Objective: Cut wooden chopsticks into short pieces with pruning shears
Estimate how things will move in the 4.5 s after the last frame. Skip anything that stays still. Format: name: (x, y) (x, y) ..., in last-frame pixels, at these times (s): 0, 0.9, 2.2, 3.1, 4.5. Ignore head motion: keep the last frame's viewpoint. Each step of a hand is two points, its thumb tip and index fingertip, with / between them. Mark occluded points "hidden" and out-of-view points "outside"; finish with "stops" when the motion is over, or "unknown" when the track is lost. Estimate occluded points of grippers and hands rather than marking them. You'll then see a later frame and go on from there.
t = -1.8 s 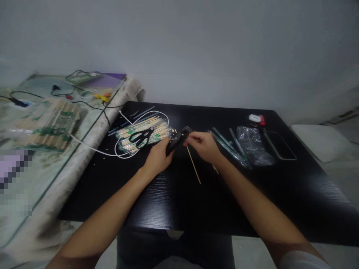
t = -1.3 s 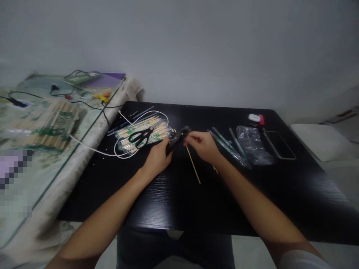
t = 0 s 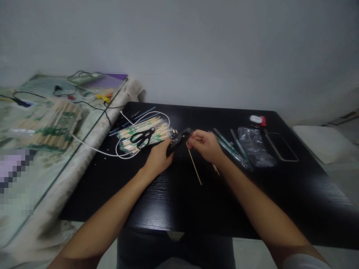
wooden chopstick: (204, 153) (204, 153) (204, 154) (204, 153) (208, 147)

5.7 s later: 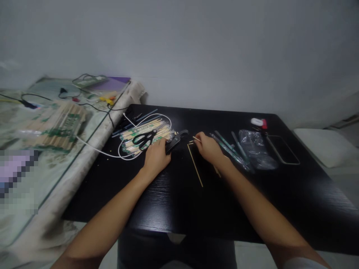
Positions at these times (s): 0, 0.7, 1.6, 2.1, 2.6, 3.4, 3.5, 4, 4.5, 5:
black pruning shears: (174, 142) (173, 140) (163, 134) (151, 130) (155, 130) (160, 134) (162, 135) (168, 137) (165, 133) (166, 136)
wooden chopstick: (211, 148) (211, 142) (194, 133) (184, 142) (185, 148) (180, 157) (181, 155) (178, 152) stops
wooden chopstick: hidden hidden hidden hidden (213, 155) (179, 158) (179, 156) (178, 153) stops
left hand: (168, 149)/(167, 143) (172, 146)/(168, 139) (174, 139)/(171, 146) (164, 136)/(161, 138) (168, 138)/(163, 142) (173, 143)/(170, 143) (173, 144)/(171, 143) (179, 148)/(176, 145) (181, 144)/(177, 143) (179, 147)/(176, 146)
right hand: (197, 140)/(196, 139) (199, 133)/(190, 132) (210, 121)/(215, 125) (211, 147)/(211, 144) (214, 147)/(211, 145) (176, 158)/(174, 155) (176, 157)/(172, 155) (178, 155)/(176, 158) (176, 158)/(176, 160) (176, 159)/(178, 162)

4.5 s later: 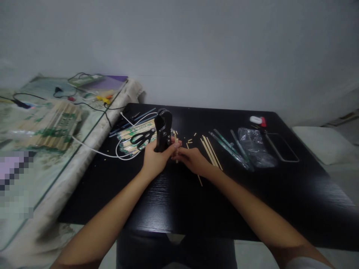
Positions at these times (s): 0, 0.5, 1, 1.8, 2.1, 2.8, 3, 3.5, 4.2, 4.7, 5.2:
black pruning shears: (163, 132) (165, 135) (165, 136) (168, 136) (162, 135) (164, 148) (164, 148) (163, 149) (154, 134) (181, 150) (181, 153)
wooden chopstick: (177, 149) (178, 151) (177, 151) (177, 151) (176, 149) (176, 152) (176, 152) (176, 152) (203, 149) (200, 158) (199, 161)
left hand: (180, 143)/(176, 142) (178, 146)/(175, 145) (179, 146)/(175, 146) (180, 147)/(177, 147) (161, 145)/(160, 139) (151, 158)/(156, 138) (150, 159)/(154, 139) (143, 158)/(150, 146) (143, 143)/(147, 135) (184, 155)/(176, 158) (179, 160)/(177, 161)
right hand: (175, 158)/(175, 160) (175, 159)/(177, 162) (174, 156)/(172, 157) (177, 152)/(173, 155) (176, 153)/(169, 155) (175, 151)/(168, 154) (175, 152)/(168, 155) (176, 152)/(169, 155) (193, 142)/(191, 144) (198, 148)/(198, 153) (193, 152)/(190, 159)

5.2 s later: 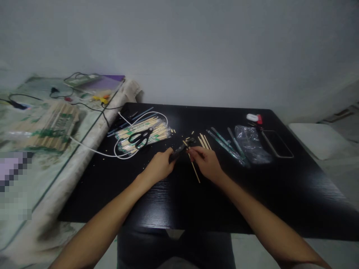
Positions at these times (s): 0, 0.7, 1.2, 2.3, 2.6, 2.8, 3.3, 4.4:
black pruning shears: (179, 151) (179, 151) (179, 153) (179, 158) (179, 159) (178, 159) (177, 155) (171, 146)
wooden chopstick: (196, 158) (195, 158) (196, 158) (197, 168) (199, 177) (200, 178) (210, 177) (190, 162)
left hand: (176, 158)/(175, 159) (174, 159)/(174, 160) (174, 159)/(176, 159) (175, 162)/(173, 164) (179, 164)/(175, 167) (180, 165)/(174, 168) (177, 159)/(167, 164) (168, 151)/(163, 154)
right hand: (190, 150)/(188, 157) (189, 150)/(188, 158) (189, 151)/(187, 158) (190, 160)/(189, 148) (190, 163)/(187, 151) (190, 163)/(186, 150) (194, 158)/(190, 141) (194, 143)/(196, 139)

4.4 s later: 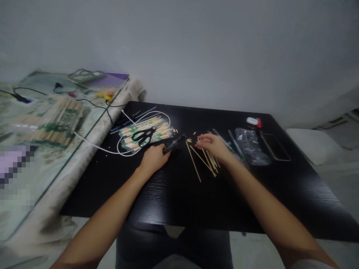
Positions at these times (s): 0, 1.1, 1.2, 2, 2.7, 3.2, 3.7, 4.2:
right hand: (196, 143)/(198, 139) (196, 154)/(204, 141) (195, 153)/(203, 141) (201, 152)/(203, 151) (205, 150)/(206, 145) (202, 148)/(200, 143) (194, 145)/(189, 141) (194, 165)/(191, 160)

